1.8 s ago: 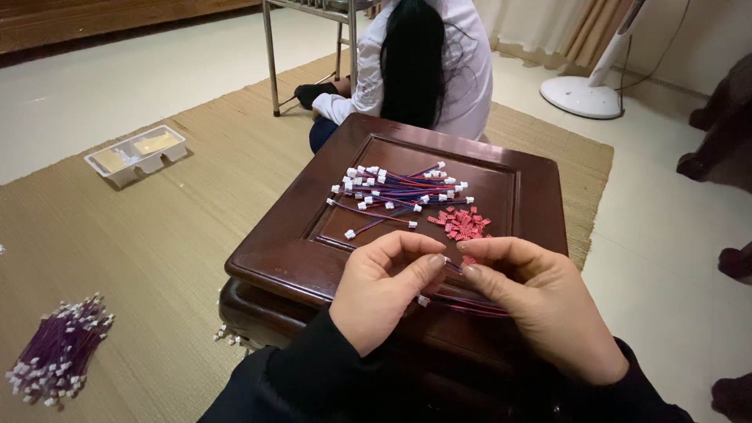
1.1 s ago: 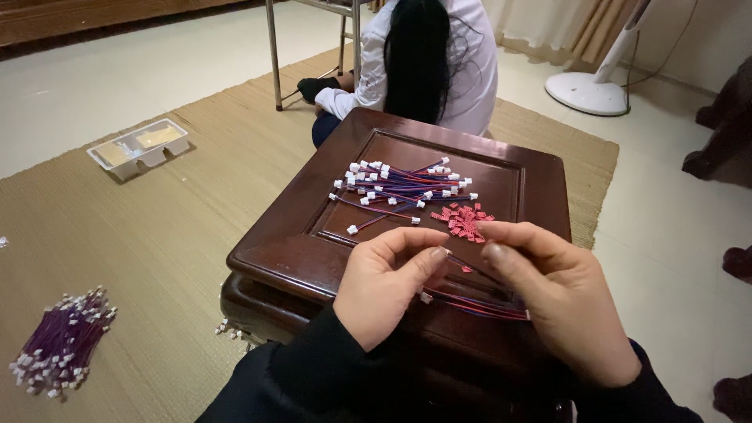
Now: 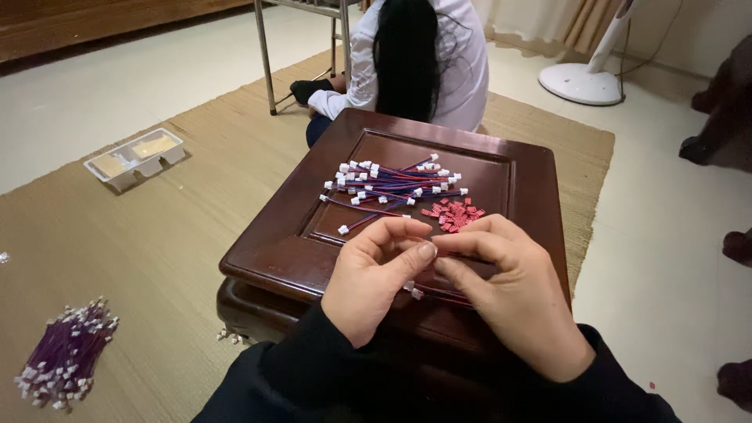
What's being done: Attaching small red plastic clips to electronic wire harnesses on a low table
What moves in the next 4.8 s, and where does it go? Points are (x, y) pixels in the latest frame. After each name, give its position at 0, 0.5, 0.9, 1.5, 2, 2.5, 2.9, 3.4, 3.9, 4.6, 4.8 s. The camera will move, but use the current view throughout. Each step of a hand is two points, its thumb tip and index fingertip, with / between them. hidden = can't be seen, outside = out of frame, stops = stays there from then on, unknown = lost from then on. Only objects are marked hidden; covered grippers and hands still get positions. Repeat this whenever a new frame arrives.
red and blue wire harness with white connectors: (479, 269) (482, 272) (482, 274) (477, 280) (478, 281) (479, 289) (475, 288) (471, 286) (467, 285) (444, 279) (444, 279)
small red plastic clip: (436, 250) (440, 257) (439, 262) (441, 273) (439, 276) hidden hidden hidden hidden hidden hidden
left hand: (425, 253)/(426, 233) (426, 255)/(428, 234) (426, 260)/(429, 236) (427, 274)/(438, 242) (426, 280)/(441, 246) (429, 280)/(432, 234) (433, 354)/(448, 305) (412, 326)/(422, 281) (327, 191)/(327, 170) (319, 201)/(320, 186) (317, 203)/(323, 192)
right hand: (441, 267)/(437, 252) (442, 270)/(443, 259) (442, 274)/(437, 263) (447, 280)/(435, 273) (444, 283)/(435, 277) (455, 291)/(443, 284) (466, 362)/(454, 344) (444, 341)/(429, 332) (468, 277)/(452, 262) (454, 273)/(460, 273) (454, 273)/(462, 278)

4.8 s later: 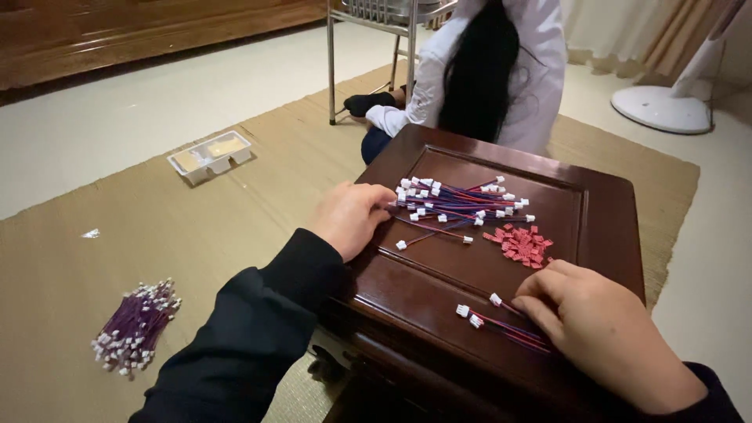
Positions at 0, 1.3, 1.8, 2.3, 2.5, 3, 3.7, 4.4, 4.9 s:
red and blue wire harness with white connectors: (428, 228) (564, 331) (560, 339) (555, 346) (553, 337) (549, 346) (553, 360) (545, 367) (541, 359)
small red plastic clip: hidden (521, 314) (517, 319) (512, 324) (510, 326) (512, 334) (503, 354) (490, 367) (502, 348)
left hand: (384, 214)/(391, 204) (503, 306)/(512, 266) (501, 315)/(505, 276) (500, 325)/(507, 285) (496, 322)/(504, 280) (496, 333)/(506, 289) (493, 354)/(511, 303) (487, 368)/(514, 312) (488, 339)/(502, 285)
right hand: (524, 305)/(532, 311) (520, 330)/(516, 315) (515, 340)/(515, 324) (513, 347)/(511, 333) (508, 346)/(514, 328) (513, 349)/(511, 337) (516, 368)/(510, 365) (505, 377)/(498, 377) (507, 366)/(497, 342)

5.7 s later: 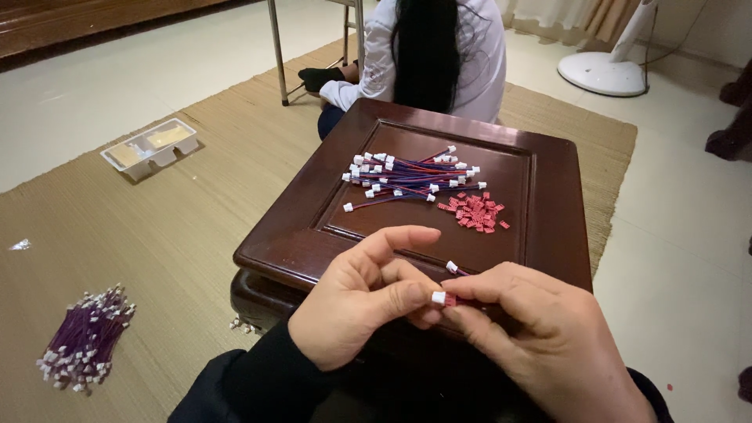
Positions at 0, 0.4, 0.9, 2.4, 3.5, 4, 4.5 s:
red and blue wire harness with white connectors: (484, 307) (498, 293) (555, 293) (467, 278) (490, 296) (488, 304) (497, 315)
small red plastic clip: (450, 300) (488, 278) (614, 230) hidden (452, 287) (450, 292) (448, 308)
left hand: (421, 289)/(434, 238) (430, 300)/(446, 245) (488, 353)/(488, 319) (419, 279)/(421, 268) (440, 291)/(443, 260) (434, 288)/(437, 264) (433, 302)/(438, 264)
right hand: (453, 319)/(446, 297) (489, 299)/(478, 276) (623, 248)/(599, 219) (510, 297)/(507, 277) (456, 304)/(452, 282) (453, 308)/(452, 295) (464, 323)/(450, 309)

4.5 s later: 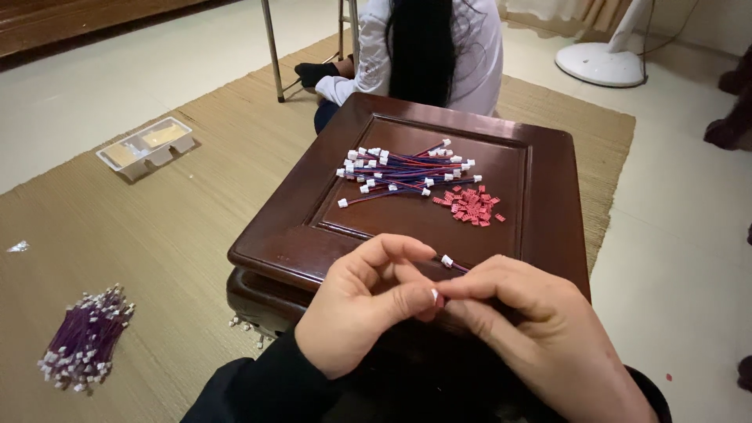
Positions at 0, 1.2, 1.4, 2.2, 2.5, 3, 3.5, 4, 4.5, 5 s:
red and blue wire harness with white connectors: (491, 305) (484, 280) stops
red and blue wire harness with white connectors: (385, 194) (391, 189) (401, 193) (443, 189) (445, 196) (445, 201) (443, 216) (485, 272) (496, 282) (501, 289)
small red plastic clip: hidden hidden (486, 220) (485, 249) (484, 245) (488, 249) (511, 230) (459, 263) stops
left hand: (425, 294)/(431, 256) (342, 206)/(335, 205) (355, 210)/(353, 205) (393, 225)/(398, 213) (396, 231)/(399, 217) (397, 235)/(401, 222) (393, 229)/(399, 215) (432, 253)/(440, 237) (443, 265)/(445, 240) (442, 268)/(446, 239)
right hand: (457, 314)/(443, 300) (501, 229)/(495, 229) (491, 228)/(487, 225) (487, 256)/(499, 265) (488, 250)/(499, 261) (491, 255)/(506, 265) (519, 250)/(513, 238) (473, 284)/(471, 264) (460, 283)/(456, 262) (462, 282)/(459, 268)

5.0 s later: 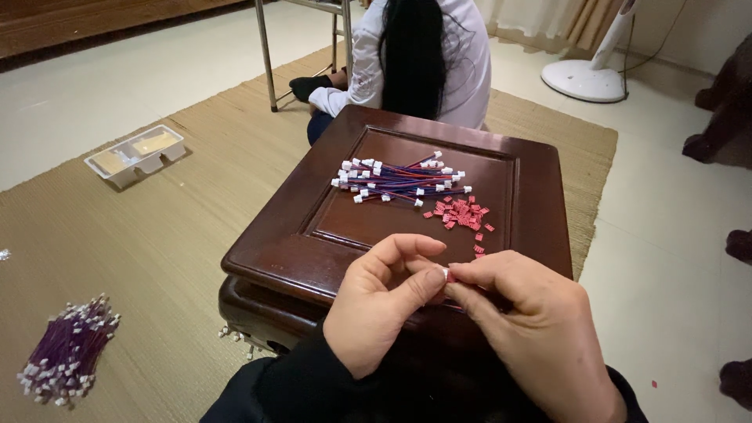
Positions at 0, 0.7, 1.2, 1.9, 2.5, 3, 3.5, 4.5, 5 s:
red and blue wire harness with white connectors: (493, 298) (492, 313) (465, 294) (475, 298) (475, 298) (475, 298) (475, 298) hidden hidden
red and blue wire harness with white connectors: hidden hidden hidden (402, 187) (421, 189) (446, 210) (449, 209) (471, 222) (485, 254)
small red plastic clip: (451, 276) (446, 309) hidden hidden hidden hidden hidden hidden hidden
small red plastic clip: (479, 256) (479, 256) (479, 256) (482, 254) (482, 255) (486, 261) (480, 265) (444, 285) (443, 286)
left hand: (437, 278)/(441, 251) (437, 316)/(449, 282) (334, 188)/(339, 174) (345, 196)/(345, 187) (364, 239)/(373, 217) (393, 264)/(401, 244) (393, 262)/(402, 246) (410, 276)/(423, 256) (435, 290)/(444, 285)
right hand: (456, 292)/(454, 278) (455, 322)/(448, 316) (457, 285)/(446, 269) (482, 262)/(496, 271) (493, 262)/(494, 269) (499, 255)/(493, 260) (488, 265)/(498, 278) (467, 290)/(448, 280) (462, 292)/(460, 270)

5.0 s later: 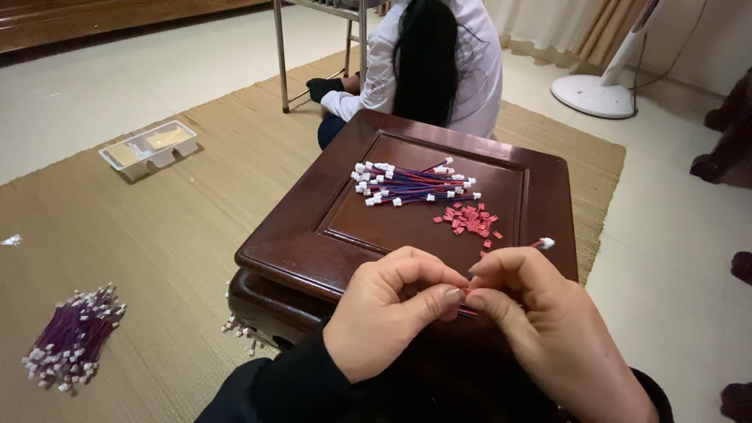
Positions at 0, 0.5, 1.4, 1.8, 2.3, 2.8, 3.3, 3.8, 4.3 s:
red and blue wire harness with white connectors: (503, 263) (498, 232) (505, 286) (489, 298) (492, 310) (500, 312) (499, 327) (485, 291) (485, 301)
small red plastic clip: (465, 293) (458, 284) (456, 289) (456, 289) (454, 297) (453, 305) (450, 324) hidden hidden
left hand: (452, 296)/(461, 291) (443, 285)/(451, 283) (437, 288)/(450, 258) (436, 283)/(444, 255) (436, 291)/(440, 264) (436, 302)/(439, 266) (440, 329)/(452, 292) (406, 245)/(414, 217) (400, 206)/(394, 207)
right hand: (478, 300)/(477, 277) (465, 300)/(464, 279) (461, 305)/(461, 278) (458, 303)/(453, 286) (455, 312)/(447, 295) (465, 317)/(446, 306) (461, 335)/(451, 332) (469, 291)/(458, 279) (533, 261)/(512, 249)

